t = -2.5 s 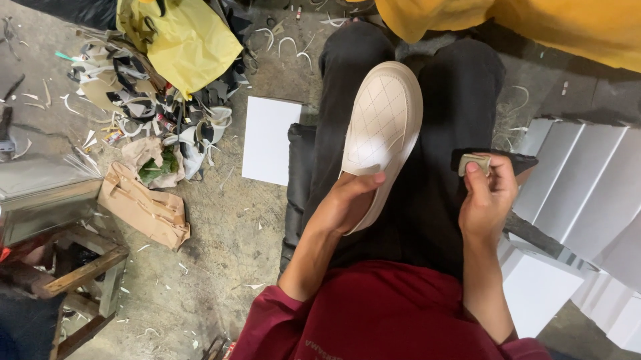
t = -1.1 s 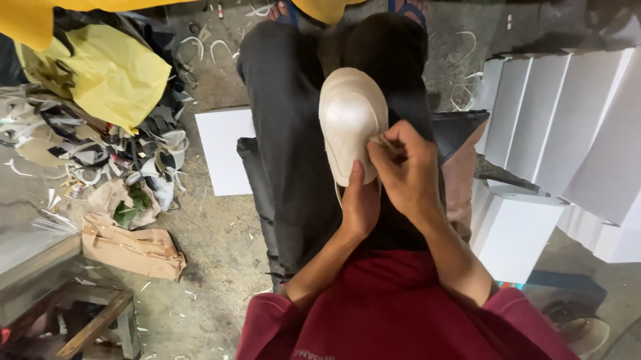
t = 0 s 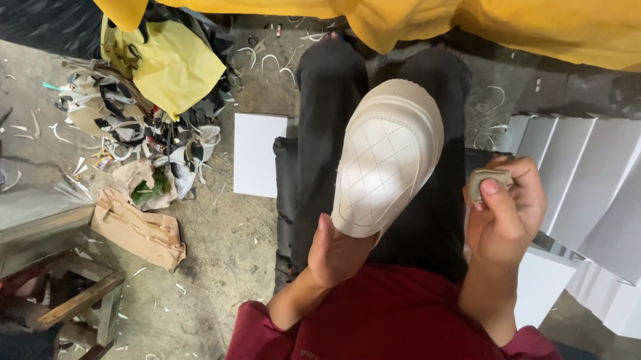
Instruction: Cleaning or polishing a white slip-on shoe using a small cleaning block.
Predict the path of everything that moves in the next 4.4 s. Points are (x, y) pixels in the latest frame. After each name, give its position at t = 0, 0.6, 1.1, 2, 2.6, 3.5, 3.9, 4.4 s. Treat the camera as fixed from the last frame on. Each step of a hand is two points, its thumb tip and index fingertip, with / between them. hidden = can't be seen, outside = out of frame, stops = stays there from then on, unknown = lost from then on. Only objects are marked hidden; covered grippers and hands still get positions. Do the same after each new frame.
white slip-on shoe: (387, 160) (389, 162) (388, 152) (382, 149) (397, 147) (399, 155) (400, 149) (401, 147)
small tan cleaning block: (489, 182) (462, 186) (411, 194) (409, 172) (500, 178) (407, 187) (396, 179) (395, 176)
left hand: (324, 213)/(374, 173) (321, 174)/(383, 149) (326, 171)/(390, 157) (314, 173)/(387, 153) (308, 174)/(395, 146) (381, 161)/(404, 162) (377, 158)/(415, 163) (375, 148)/(423, 159)
right hand: (485, 181)/(495, 186) (459, 183)/(468, 187) (403, 201)/(410, 200) (385, 186)/(390, 187) (494, 181)/(507, 182) (398, 186)/(403, 182) (397, 175)/(397, 175) (390, 174)/(393, 171)

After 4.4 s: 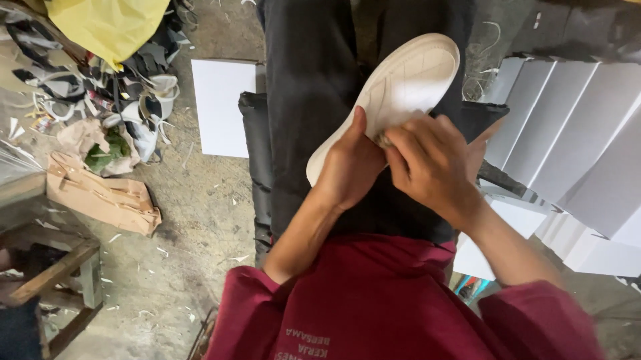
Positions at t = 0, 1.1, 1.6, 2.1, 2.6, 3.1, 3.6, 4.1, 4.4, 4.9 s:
white slip-on shoe: (391, 103) (388, 97) (397, 121) (366, 131) (367, 131) (365, 134) (365, 132) (386, 134) (387, 133) (382, 105)
small tan cleaning block: (384, 140) (368, 134) (517, 157) (407, 162) (413, 149) (379, 165) (406, 135) (515, 103) (420, 152) (405, 142)
left hand: (359, 106)/(415, 118) (352, 110)/(400, 114) (296, 133)/(386, 114) (314, 155)/(391, 136) (381, 152)/(399, 160) (360, 173)/(396, 157) (368, 156)/(394, 131) (333, 146)/(382, 135) (369, 117)/(401, 133) (340, 96)/(375, 89)
right hand: (378, 139)/(381, 134) (368, 134)/(371, 130) (511, 156)/(516, 157) (398, 159)/(403, 151) (406, 145)/(407, 144) (376, 158)/(382, 156) (420, 124)/(426, 122) (511, 100)/(514, 112) (420, 137)/(423, 146) (421, 135)/(425, 141)

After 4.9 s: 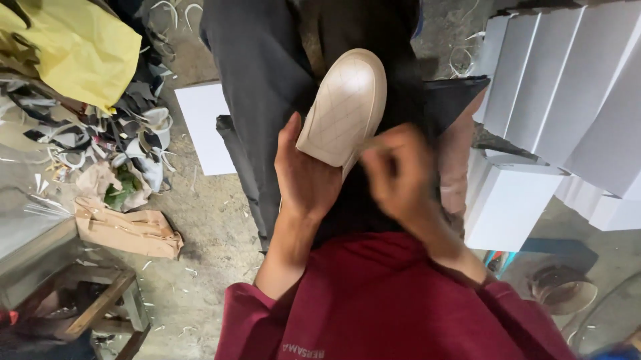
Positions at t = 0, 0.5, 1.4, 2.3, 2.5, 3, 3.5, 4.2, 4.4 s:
white slip-on shoe: (343, 115) (313, 131) (342, 112) (302, 101) (268, 90) (297, 105) (332, 98) (354, 103) (350, 110)
small tan cleaning block: (371, 148) (433, 83) (380, 158) (434, 132) (394, 142) (399, 134) (406, 124) (365, 142) (368, 140)
left hand: (298, 116)/(334, 100) (229, 150)/(288, 111) (263, 123)/(312, 91) (209, 132)/(262, 90) (169, 133)/(215, 84) (194, 132)/(242, 83) (337, 155)/(312, 81) (362, 137)/(348, 94) (363, 135)/(351, 95)
right hand: (384, 139)/(391, 143) (432, 81)/(444, 82) (380, 158)/(391, 154) (428, 136)/(432, 136) (400, 135)/(404, 140) (398, 117)/(388, 129) (403, 128)/(406, 126) (361, 132)/(365, 143) (363, 133)/(367, 142)

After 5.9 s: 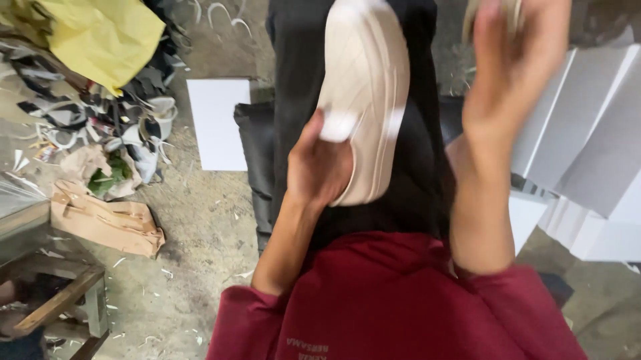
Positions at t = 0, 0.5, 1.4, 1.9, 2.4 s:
white slip-on shoe: (365, 100) (362, 130) (361, 134) (362, 166) (329, 150)
small tan cleaning block: (491, 18) (468, 99) (403, 143) (504, 114) (479, 111)
left hand: (323, 110)/(352, 89) (308, 161)/(342, 153) (314, 156)/(359, 144) (337, 227)/(348, 178) (374, 215)/(341, 155)
right hand: (480, 24)/(491, 37) (462, 95)/(477, 108) (390, 138)/(404, 139) (508, 109)/(506, 111) (481, 107)/(481, 111)

